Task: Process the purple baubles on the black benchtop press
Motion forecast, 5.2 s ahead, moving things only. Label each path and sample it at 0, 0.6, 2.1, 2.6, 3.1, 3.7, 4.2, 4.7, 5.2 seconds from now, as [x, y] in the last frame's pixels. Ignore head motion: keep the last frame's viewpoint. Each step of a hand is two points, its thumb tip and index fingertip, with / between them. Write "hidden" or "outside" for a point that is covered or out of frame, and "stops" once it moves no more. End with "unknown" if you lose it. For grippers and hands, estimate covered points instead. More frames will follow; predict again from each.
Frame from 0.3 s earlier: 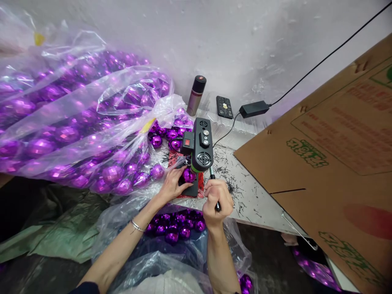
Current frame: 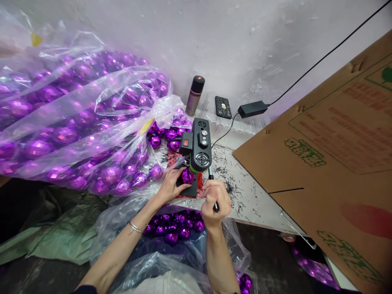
black press lever handle: [214, 203] [208, 204] [207, 204] [213, 201] [212, 202] [220, 197] [215, 202] [207, 204] [204, 203]
shiny purple bauble: [188, 176] [188, 177] [188, 177] [181, 206] hidden hidden hidden hidden hidden
shiny purple bauble: hidden hidden hidden [173, 145] [173, 144] [183, 173] [187, 176] stops
left hand: [190, 185]/[187, 169] [190, 186]/[186, 169] [190, 185]/[187, 169] [176, 180]/[170, 161] [175, 146]/[168, 137] [186, 177]/[180, 166] [190, 183]/[186, 169] stops
right hand: [211, 188]/[202, 199] [207, 196]/[198, 200] [208, 194]/[199, 202] [211, 189]/[202, 201] [210, 189]/[201, 202] [216, 181]/[205, 195] [211, 188]/[202, 199] [207, 197]/[197, 201] [206, 198]/[195, 202]

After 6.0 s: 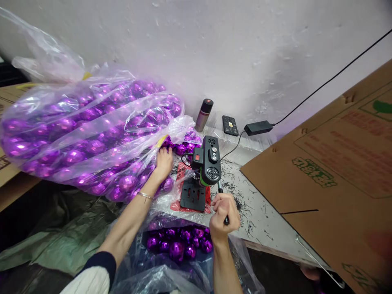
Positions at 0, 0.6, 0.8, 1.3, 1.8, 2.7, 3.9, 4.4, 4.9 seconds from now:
black press lever handle: [225, 215] [232, 210] [230, 211] [229, 214] [226, 215] [213, 214] [226, 215] stops
shiny purple bauble: [166, 146] [183, 183] [189, 186] [193, 186] [196, 190] [197, 190] hidden hidden hidden
shiny purple bauble: hidden hidden hidden [173, 165] [173, 165] [173, 165] [176, 161] [190, 189] [194, 184]
left hand: [171, 159]/[173, 149] [186, 185]/[181, 173] [194, 191]/[188, 179] [196, 193]/[191, 179] [197, 197]/[194, 182] [198, 198]/[195, 183] [180, 164]/[173, 156] [191, 191]/[187, 181] [195, 189]/[190, 177]
right hand: [223, 200]/[213, 213] [227, 192]/[218, 208] [226, 194]/[217, 208] [224, 198]/[215, 209] [223, 200]/[214, 212] [214, 212]/[205, 216] [223, 199]/[213, 212] stops

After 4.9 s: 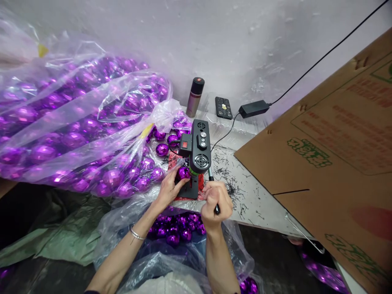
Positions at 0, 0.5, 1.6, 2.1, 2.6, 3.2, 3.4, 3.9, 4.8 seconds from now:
black press lever handle: [216, 205] [215, 205] [208, 206] [208, 206] [207, 205] [213, 204] stops
shiny purple bauble: [184, 173] [183, 172] [188, 178] [188, 179] [187, 179] [172, 221] hidden hidden hidden
shiny purple bauble: [162, 149] [162, 149] [162, 149] [162, 149] [162, 149] [162, 149] [166, 148] [168, 164] [167, 174]
left hand: [187, 178]/[183, 166] [185, 177]/[182, 166] [190, 186]/[187, 171] [191, 185]/[187, 171] [191, 184]/[188, 170] [171, 158]/[166, 147] [172, 151]/[165, 139] [169, 154]/[171, 149] [169, 174]/[170, 164]
right hand: [212, 190]/[202, 201] [211, 189]/[203, 202] [208, 196]/[198, 203] [207, 201]/[198, 203] [209, 196]/[199, 203] [210, 190]/[201, 203] stops

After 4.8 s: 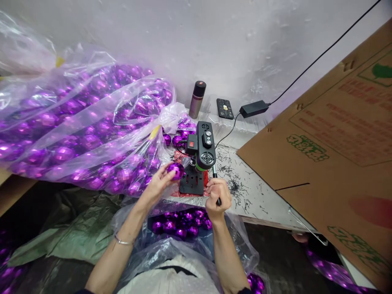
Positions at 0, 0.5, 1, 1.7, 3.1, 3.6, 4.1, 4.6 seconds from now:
shiny purple bauble: [175, 171] [190, 175] [194, 176] [194, 176] [184, 204] hidden hidden hidden
shiny purple bauble: [166, 140] [166, 140] [166, 140] [166, 140] [166, 140] [167, 139] [179, 170] [191, 174]
left hand: [177, 171]/[176, 163] [194, 181]/[190, 168] [197, 183]/[192, 168] [198, 183]/[193, 170] [175, 166]/[176, 154] [170, 143]/[164, 132] [177, 165]/[176, 161] [192, 178]/[186, 169]
right hand: [215, 186]/[207, 196] [214, 187]/[206, 195] [214, 188]/[206, 195] [214, 194]/[205, 198] [217, 184]/[209, 196] stops

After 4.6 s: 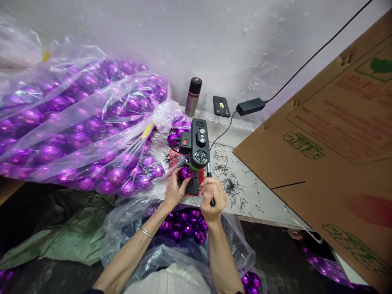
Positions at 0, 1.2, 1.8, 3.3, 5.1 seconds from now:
black press lever handle: [211, 198] [220, 192] [218, 194] [209, 199] [213, 196]
shiny purple bauble: [173, 140] [173, 140] [173, 140] [173, 140] [165, 141]
left hand: [187, 178]/[181, 168] [187, 175]/[183, 163] [189, 179]/[186, 167] [192, 182]/[188, 169] [169, 135]/[168, 137]
right hand: [208, 185]/[200, 196] [214, 176]/[205, 190] [213, 179]/[205, 191] [209, 195]/[199, 197] [210, 183]/[202, 196]

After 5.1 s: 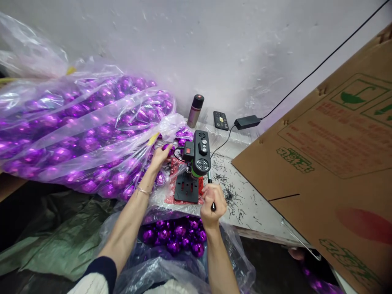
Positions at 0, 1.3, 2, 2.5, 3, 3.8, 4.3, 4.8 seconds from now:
black press lever handle: [213, 203] [212, 204] [208, 206] [208, 206] [205, 206] [204, 203] [203, 203] hidden
shiny purple bauble: [167, 149] [188, 182] [190, 183] stops
left hand: [172, 144]/[170, 146] [189, 189]/[185, 176] [192, 191]/[189, 177] stops
right hand: [210, 190]/[202, 202] [209, 193]/[201, 202] [208, 197]/[199, 203] [208, 200]/[198, 204] [204, 202]/[196, 204] [201, 199]/[195, 203] [197, 199]/[193, 202] unknown

